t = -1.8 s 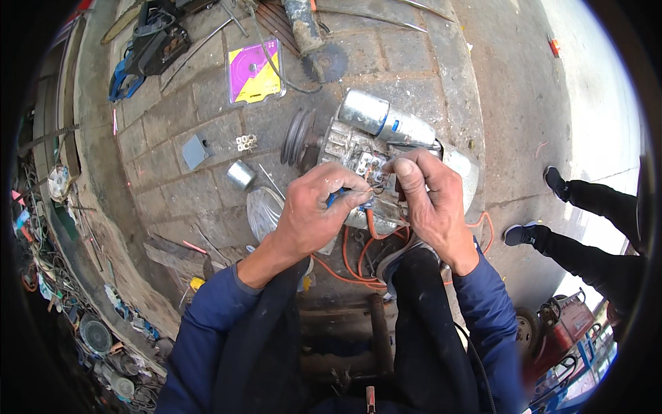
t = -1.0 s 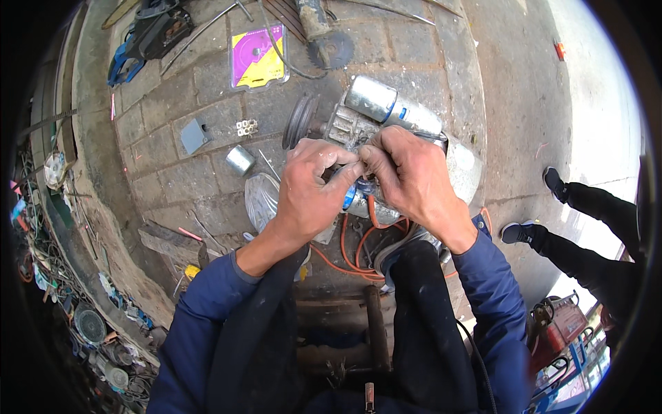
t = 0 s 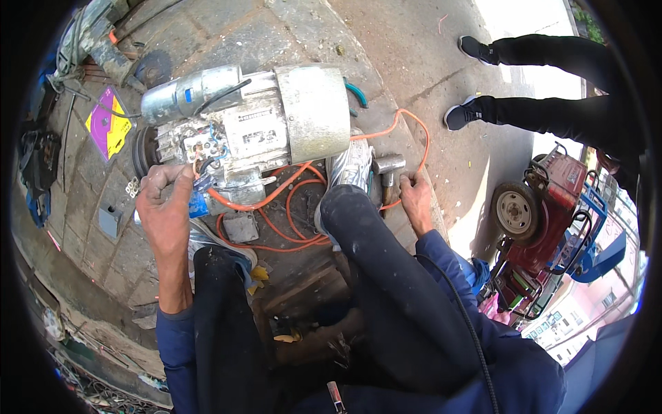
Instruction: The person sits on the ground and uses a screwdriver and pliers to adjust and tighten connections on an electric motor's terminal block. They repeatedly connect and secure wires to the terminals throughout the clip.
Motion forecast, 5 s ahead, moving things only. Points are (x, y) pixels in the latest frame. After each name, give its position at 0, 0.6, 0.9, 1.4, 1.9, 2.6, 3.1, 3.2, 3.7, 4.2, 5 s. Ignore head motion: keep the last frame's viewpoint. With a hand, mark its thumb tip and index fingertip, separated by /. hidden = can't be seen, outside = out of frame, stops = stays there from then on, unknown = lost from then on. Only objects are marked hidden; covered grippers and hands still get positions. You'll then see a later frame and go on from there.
screwdriver with orange and black handle: hidden hidden hidden (361, 227) hidden hidden (484, 173) (476, 143) (176, 192) (150, 190) (140, 246)
left hand: (186, 174)/(187, 175) (190, 174)/(191, 178) (192, 169)/(192, 174) (159, 168)/(163, 173) (189, 171)/(190, 174) (202, 170)/(199, 175) (206, 166)/(203, 170) (208, 161)/(203, 166) stops
right hand: (403, 175)/(404, 176) (375, 206)/(384, 203) (380, 216)/(388, 214) (371, 230)/(374, 230) (369, 245)/(374, 238) (391, 244)/(395, 239) (484, 202)/(494, 176) (494, 189)/(501, 138) (209, 234)/(110, 127) (187, 207)/(85, 166) (209, 319)/(157, 318)

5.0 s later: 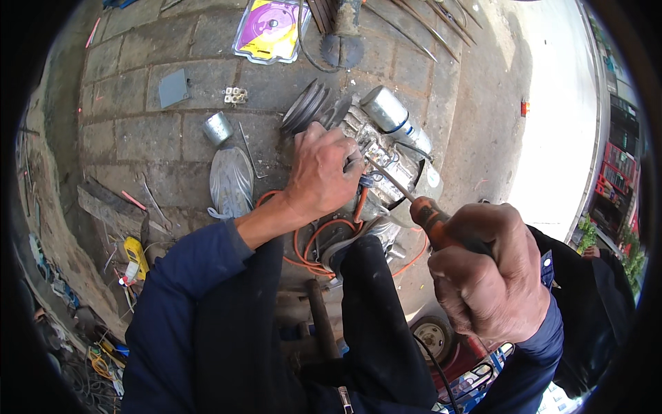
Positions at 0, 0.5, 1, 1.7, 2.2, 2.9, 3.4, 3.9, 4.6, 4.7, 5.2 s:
screwdriver with orange and black handle: (420, 208) (432, 199) (400, 193) (428, 187) (429, 193) (425, 189) (426, 192) (431, 192) (480, 175) (467, 199) (431, 254)
right hand: (432, 277)/(431, 261) (461, 235)/(456, 207) (425, 238)/(418, 207) (445, 223)/(454, 186) (447, 231)/(461, 194) (461, 235)/(458, 192) (460, 224)/(462, 190) (472, 229)/(464, 192) (536, 186)/(528, 160) (492, 179)/(473, 166) (376, 164)/(384, 159)

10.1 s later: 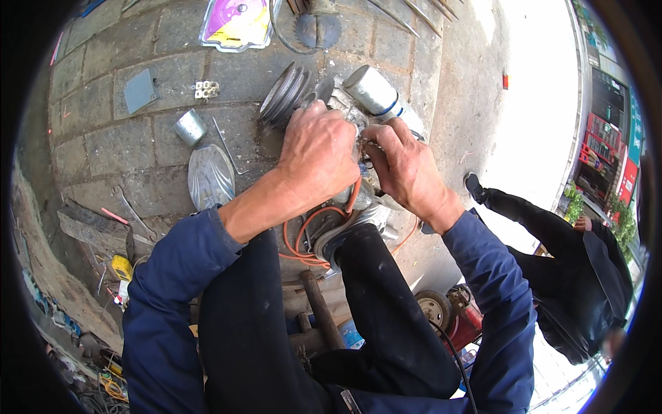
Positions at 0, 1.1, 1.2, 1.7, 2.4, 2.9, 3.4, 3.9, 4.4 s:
screwdriver with orange and black handle: hidden hidden hidden (469, 187) (433, 206) (406, 218) (405, 212) (404, 206) (395, 210)
left hand: (344, 147)/(338, 144) (343, 149)/(338, 145) (343, 149)/(339, 146) (340, 149)/(341, 146) (351, 153)/(347, 149) (346, 154)/(346, 148) (352, 145)/(323, 144) (338, 139)/(308, 131) (336, 140)/(308, 131)
right hand: (373, 152)/(368, 134) (368, 148)/(377, 142) (368, 147)/(378, 141) (373, 158)/(375, 144) (369, 155)/(374, 147) (362, 154)/(367, 155) (352, 173)/(355, 164) (337, 182)/(347, 161) (346, 198)/(344, 172)

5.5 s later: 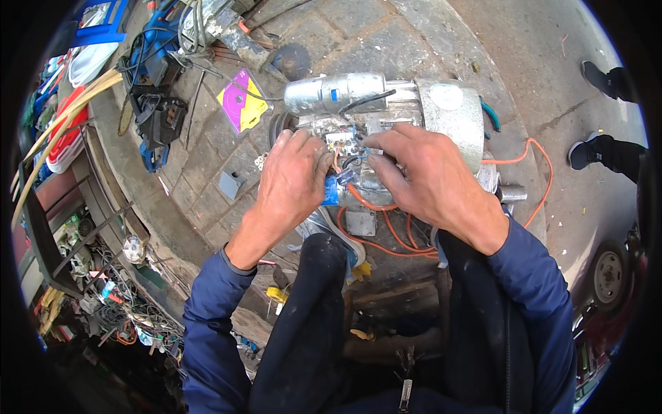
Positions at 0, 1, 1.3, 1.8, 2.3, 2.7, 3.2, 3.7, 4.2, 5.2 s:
screwdriver with orange and black handle: hidden (336, 251) (198, 248) (194, 240) (296, 202) (265, 217) (310, 204) (270, 216) (293, 212) (286, 207)
left hand: (324, 158)/(319, 155) (336, 161)/(330, 157) (342, 160)/(334, 154) (343, 158)/(336, 154) (346, 153)/(338, 152) stops

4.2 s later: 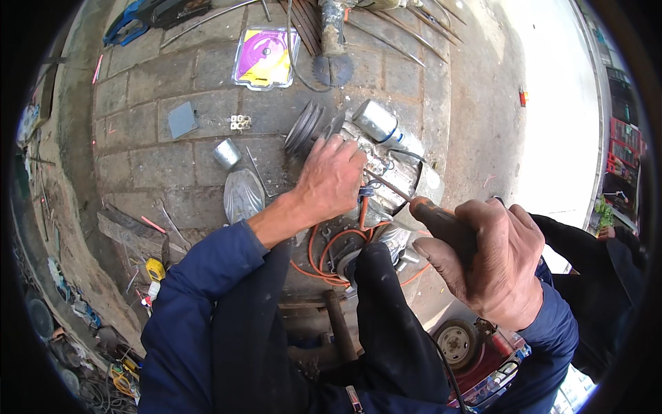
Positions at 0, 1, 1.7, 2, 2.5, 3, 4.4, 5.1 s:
screwdriver with orange and black handle: (420, 207) (419, 202) (415, 208) (421, 206) (415, 207) (429, 197) (422, 185) (496, 224)
left hand: (358, 171)/(356, 167) (357, 172)/(354, 167) (356, 173)/(354, 167) (356, 172)/(354, 167) (356, 170)/(353, 166) (357, 172)/(355, 166) (361, 168)/(366, 151) (365, 168)/(369, 153)
right hand: (444, 243)/(461, 201) (442, 239)/(460, 199) (435, 251)/(451, 209) (430, 245)/(462, 208) (425, 246)/(448, 204) (445, 230)/(475, 204) (439, 216)/(460, 186) (520, 246)/(532, 237)

